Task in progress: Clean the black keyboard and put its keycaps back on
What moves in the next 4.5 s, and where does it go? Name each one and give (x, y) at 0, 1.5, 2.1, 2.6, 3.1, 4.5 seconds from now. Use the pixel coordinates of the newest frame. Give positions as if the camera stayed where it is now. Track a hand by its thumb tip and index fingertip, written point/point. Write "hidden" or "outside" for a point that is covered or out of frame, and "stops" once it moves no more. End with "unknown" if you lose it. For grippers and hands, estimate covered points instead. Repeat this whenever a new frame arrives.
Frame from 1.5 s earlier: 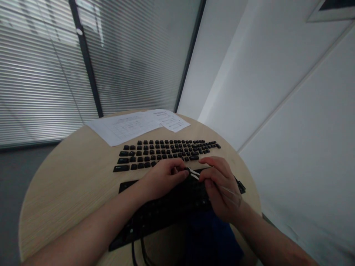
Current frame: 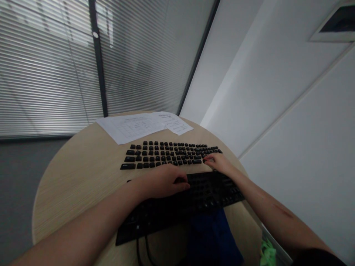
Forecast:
wire keycap puller: hidden (247, 175) (243, 176) (251, 181) (247, 177) (247, 182)
left hand: (187, 187)/(186, 189) (180, 185)/(183, 185) (181, 184)/(184, 185) (183, 184)/(185, 185) (183, 188)/(189, 187) (183, 188)/(190, 187)
right hand: (206, 162)/(203, 160) (248, 173)/(242, 172) (241, 175)/(236, 170) (250, 178)/(245, 180) (241, 176)/(237, 180) (240, 180)/(237, 185)

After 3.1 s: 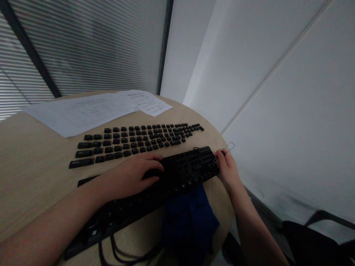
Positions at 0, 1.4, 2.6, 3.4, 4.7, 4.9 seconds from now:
wire keycap puller: (224, 153) (224, 158) (232, 158) (181, 191) (171, 178) hidden
left hand: (156, 178)/(163, 175) (156, 178)/(164, 175) (156, 179)/(164, 175) (161, 171)/(164, 170) (161, 173)/(162, 166) (163, 168)/(162, 162)
right hand: (219, 153)/(216, 157) (218, 157)/(215, 162) (226, 156)/(222, 162) (171, 187)/(167, 191) (164, 174)/(160, 171) (173, 165)/(170, 163)

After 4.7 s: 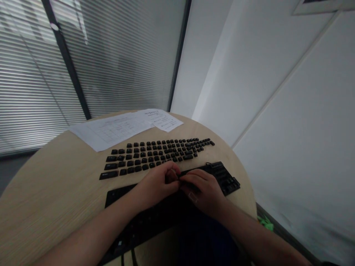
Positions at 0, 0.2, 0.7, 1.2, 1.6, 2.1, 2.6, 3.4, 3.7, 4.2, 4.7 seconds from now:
wire keycap puller: (187, 191) hidden hidden hidden hidden (242, 166) (243, 169) (240, 166) (241, 171) (245, 171) (240, 171)
small black keycap: (179, 176) (179, 175) (201, 155) stops
left hand: (178, 186)/(179, 178) (180, 181)/(179, 175) (168, 175)/(167, 178) (168, 177)/(169, 180) (169, 178)/(169, 182) (169, 180)/(170, 182) (170, 181)/(171, 182) (170, 193)/(180, 188) stops
right hand: (181, 186)/(178, 183) (189, 178)/(186, 176) (204, 156)/(202, 154) (201, 155)/(199, 153) (213, 147)/(208, 146) (241, 157)/(233, 164) (240, 163)/(236, 168) (231, 165)/(232, 173) (233, 171)/(231, 178) (238, 168)/(237, 175) (232, 169)/(232, 177)

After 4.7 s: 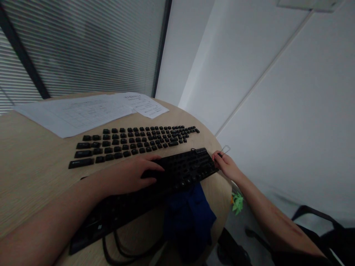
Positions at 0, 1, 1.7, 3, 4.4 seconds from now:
wire keycap puller: (220, 155) (228, 153) (166, 158) hidden (226, 151)
small black keycap: hidden hidden (154, 148) (192, 137) (189, 139)
left hand: (153, 179)/(164, 172) (152, 179)/(163, 172) (158, 156)/(158, 156) (155, 158)/(160, 145) (154, 165)/(159, 165)
right hand: (213, 154)/(213, 160) (222, 150)/(219, 156) (168, 165)/(162, 167) (193, 139)/(193, 138) (227, 146)/(221, 150)

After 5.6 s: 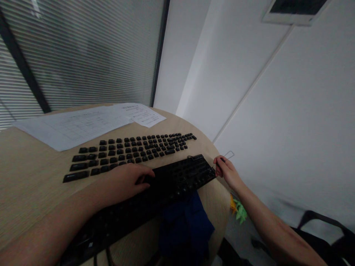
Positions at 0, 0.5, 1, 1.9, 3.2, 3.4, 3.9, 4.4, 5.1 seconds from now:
wire keycap puller: (222, 160) (222, 159) (220, 158) (222, 163) (224, 164) (227, 162) (207, 168) (168, 172) (174, 162)
small black keycap: hidden hidden hidden hidden hidden hidden (178, 166) (151, 164) (150, 164)
left hand: (147, 184)/(154, 180) (147, 184)/(154, 181) (148, 183)/(154, 179) (148, 184)/(153, 180) (149, 184)/(154, 179) (148, 185)/(153, 180) (160, 177)/(165, 164) (157, 170)/(158, 173) (154, 168)/(159, 169)
right hand: (216, 157)/(214, 163) (216, 156)/(216, 162) (212, 157)/(213, 163) (215, 161)/(214, 166) (219, 160)/(218, 165) (221, 158)/(220, 164) (197, 167)/(190, 170) (172, 174)/(162, 176) (185, 163)/(170, 165)

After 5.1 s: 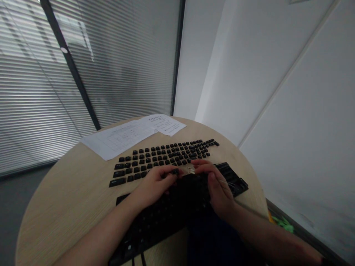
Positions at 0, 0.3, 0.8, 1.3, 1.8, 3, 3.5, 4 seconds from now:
wire keycap puller: (199, 171) hidden hidden hidden hidden (254, 169) (253, 173) (253, 174)
small black keycap: (175, 172) (179, 176) (186, 180) (214, 151) stops
left hand: (179, 176)/(184, 177) (182, 180)/(187, 180) (185, 187)/(193, 184) (180, 182)/(180, 189) (179, 180)/(182, 184) (178, 198)/(185, 188) stops
right hand: (210, 174)/(195, 175) (200, 177)/(188, 177) (192, 184)/(188, 182) (215, 153)/(214, 151) (212, 154)/(210, 151) (252, 168)/(249, 168) (248, 168)/(252, 174) (249, 166)/(253, 173)

